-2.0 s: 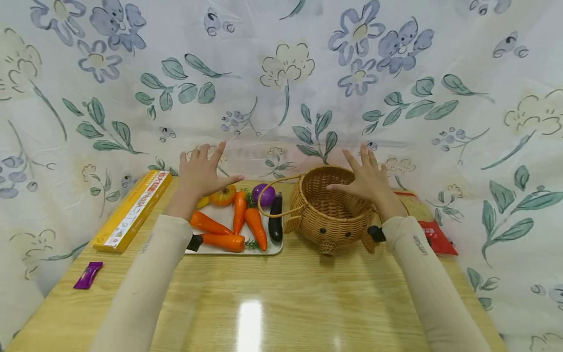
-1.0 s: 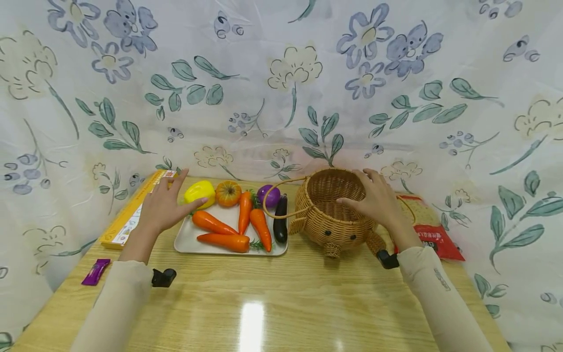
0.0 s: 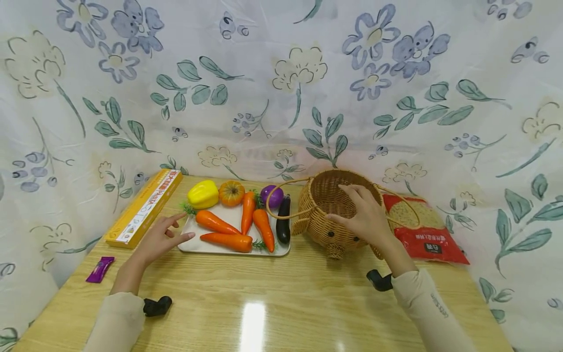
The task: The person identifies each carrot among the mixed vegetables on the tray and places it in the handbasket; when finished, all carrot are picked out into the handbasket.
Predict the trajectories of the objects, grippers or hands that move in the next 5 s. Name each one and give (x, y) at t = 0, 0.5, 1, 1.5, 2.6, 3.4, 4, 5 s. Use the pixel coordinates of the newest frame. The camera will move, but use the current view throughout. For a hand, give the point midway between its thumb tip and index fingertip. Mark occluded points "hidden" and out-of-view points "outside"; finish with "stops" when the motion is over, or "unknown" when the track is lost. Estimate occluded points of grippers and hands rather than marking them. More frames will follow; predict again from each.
orange carrot with green top: (230, 242) (230, 242) (230, 242) (230, 242) (226, 240) (225, 240) (222, 240) (233, 226)
right hand: (328, 202) (311, 212) (283, 226) (253, 238) (228, 241) (227, 242) (225, 241) (234, 227)

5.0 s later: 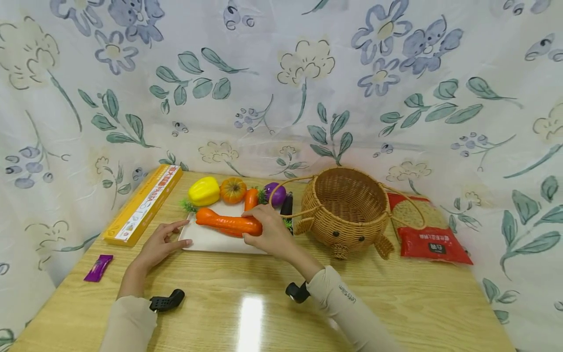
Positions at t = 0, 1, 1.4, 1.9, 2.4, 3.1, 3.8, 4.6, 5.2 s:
orange carrot with green top: (235, 225) (275, 192) (293, 180) (316, 174) (331, 173) (345, 179) (350, 181) (341, 190) (339, 195)
right hand: (236, 227) (278, 194) (294, 182) (318, 177) (333, 175) (348, 180) (350, 182) (337, 190) (336, 195)

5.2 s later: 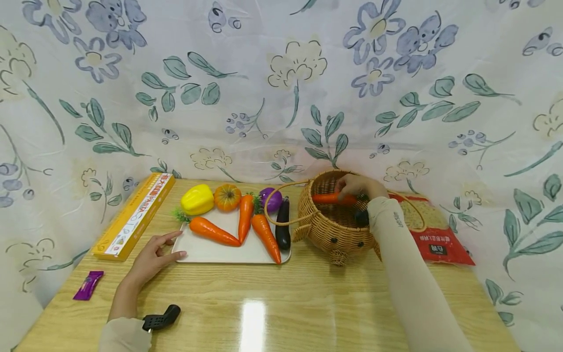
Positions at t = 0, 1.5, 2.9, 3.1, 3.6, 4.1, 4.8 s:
orange carrot with green top: (336, 198) (340, 209) (341, 217) stops
orange carrot with green top: (266, 236) (266, 236) (266, 236) (266, 236) (266, 236) (268, 243) (252, 250)
right hand: (332, 199) (338, 208) (287, 189) (265, 205) (246, 223) (248, 227) (248, 236)

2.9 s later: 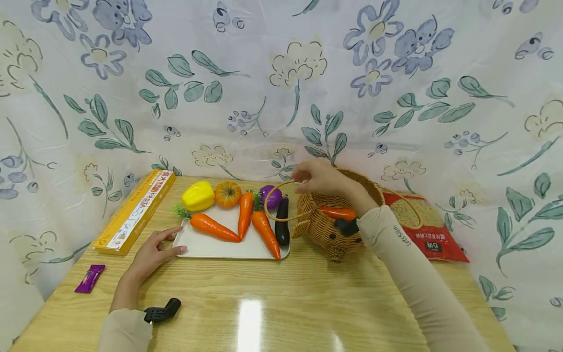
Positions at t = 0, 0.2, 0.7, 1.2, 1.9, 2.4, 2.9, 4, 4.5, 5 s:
orange carrot with green top: (266, 233) (266, 233) (266, 233) (267, 239) (252, 246) (237, 247) (219, 246) (227, 234) (237, 228) (249, 216)
right hand: (287, 186) (265, 201) (246, 220) (248, 223) (248, 233) (242, 238) (225, 246) (231, 239) (239, 232) (251, 222)

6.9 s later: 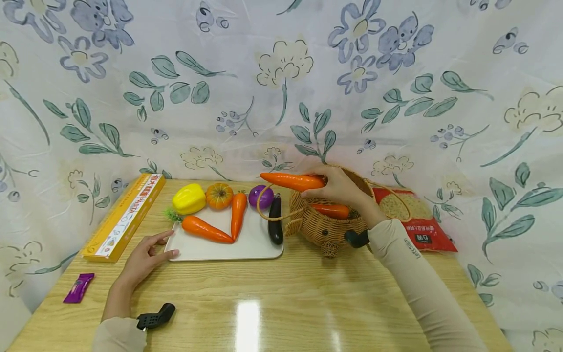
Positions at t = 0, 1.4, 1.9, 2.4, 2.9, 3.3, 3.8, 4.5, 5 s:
orange carrot with green top: (296, 181) (325, 178) (329, 182) (332, 184) (330, 186) (326, 190) (327, 191) (324, 197) (325, 199)
right hand: (295, 187) (327, 183) (333, 185) (335, 188) (329, 190) (324, 193) (324, 195) (323, 200) (325, 200)

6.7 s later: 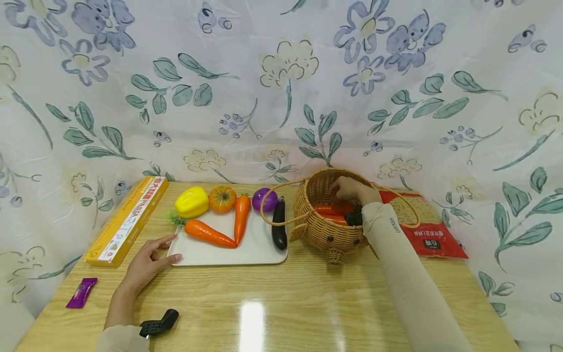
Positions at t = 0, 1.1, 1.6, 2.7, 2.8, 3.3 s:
right hand: (326, 198) (315, 182) (284, 192) (234, 221) (235, 220) (235, 215)

